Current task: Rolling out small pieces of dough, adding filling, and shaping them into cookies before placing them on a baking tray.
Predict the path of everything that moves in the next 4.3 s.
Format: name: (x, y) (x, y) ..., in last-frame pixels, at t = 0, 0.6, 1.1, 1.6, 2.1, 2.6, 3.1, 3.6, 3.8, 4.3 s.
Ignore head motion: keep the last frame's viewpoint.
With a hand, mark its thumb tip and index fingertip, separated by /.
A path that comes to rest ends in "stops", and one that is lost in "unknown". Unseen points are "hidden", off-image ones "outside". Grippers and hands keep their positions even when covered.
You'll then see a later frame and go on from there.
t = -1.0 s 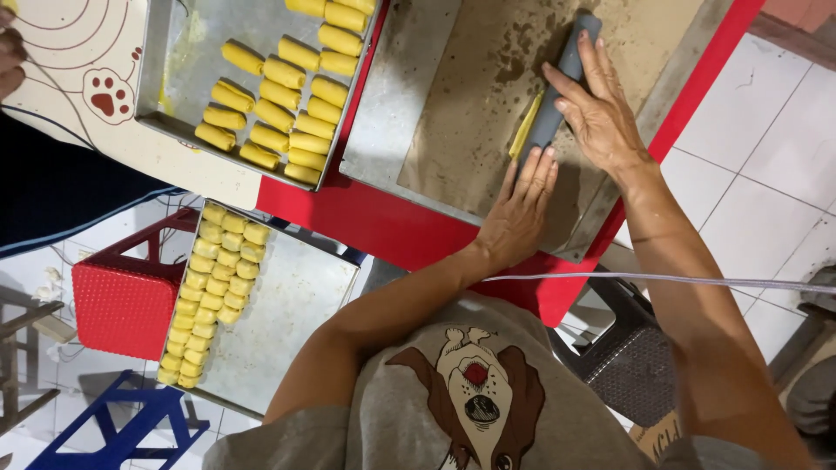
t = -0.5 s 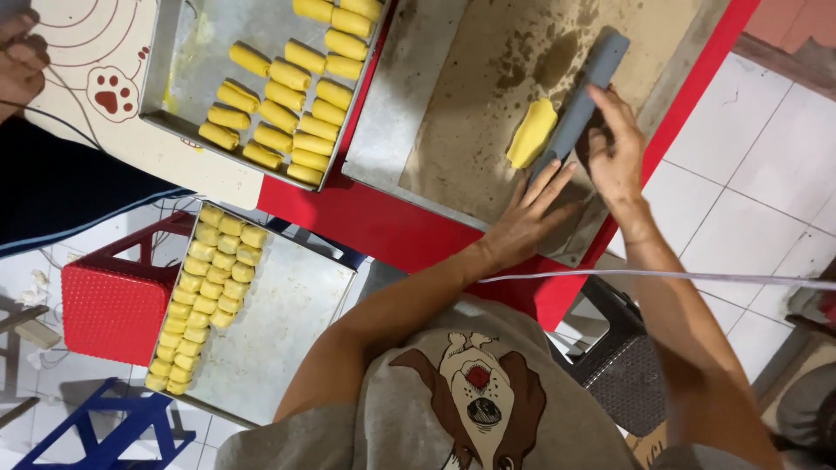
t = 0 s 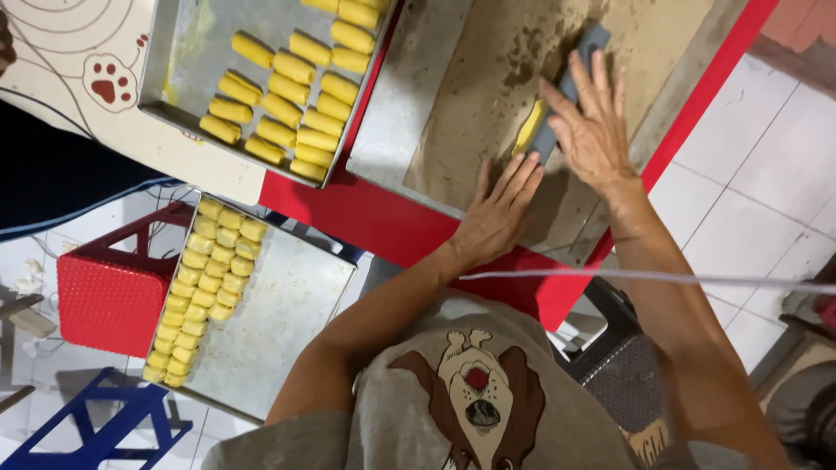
gray pipe rolling pin: (562, 102) (540, 102) (516, 95) (574, 126) (548, 103) (569, 107) (574, 116) (552, 106) (547, 103) (525, 98)
flat piece of yellow dough: (534, 127) (527, 141) (532, 136) (533, 131) (524, 133) (530, 129) (532, 134) (529, 139) (524, 138) (522, 151)
left hand: (525, 213)/(540, 169) (507, 201)/(505, 155) (487, 191)/(481, 128) (472, 173)/(512, 133) (498, 204)/(513, 163) (532, 219)/(553, 173) (523, 221)/(563, 189) (505, 211)/(522, 163) (510, 204)/(515, 159) (506, 196)/(485, 145)
right hand: (552, 122)/(542, 79) (516, 102)/(501, 67) (500, 37)/(492, 7) (552, 132)/(564, 97) (528, 93)/(517, 67) (564, 121)/(551, 82) (571, 121)/(572, 92) (530, 113)/(515, 83) (521, 105)/(505, 79) (471, 101)/(464, 57)

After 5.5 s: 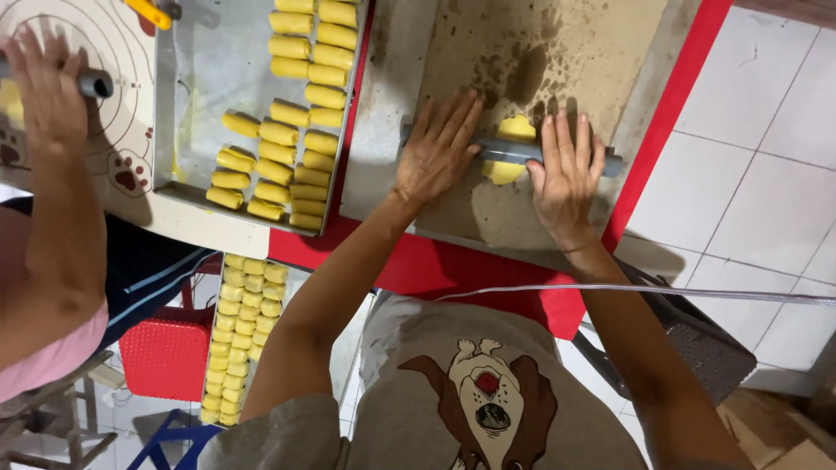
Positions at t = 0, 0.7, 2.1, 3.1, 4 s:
gray pipe rolling pin: (512, 151) (516, 130) (500, 107) (537, 81) (509, 149)
left hand: (482, 145)/(482, 101) (475, 100)/(477, 50) (468, 101)/(500, 81) (564, 66)/(576, 24) (491, 167)/(501, 122)
right hand: (527, 168)/(547, 119) (540, 118)/(551, 78) (562, 110)/(571, 78) (587, 99)/(614, 64) (525, 177)/(542, 137)

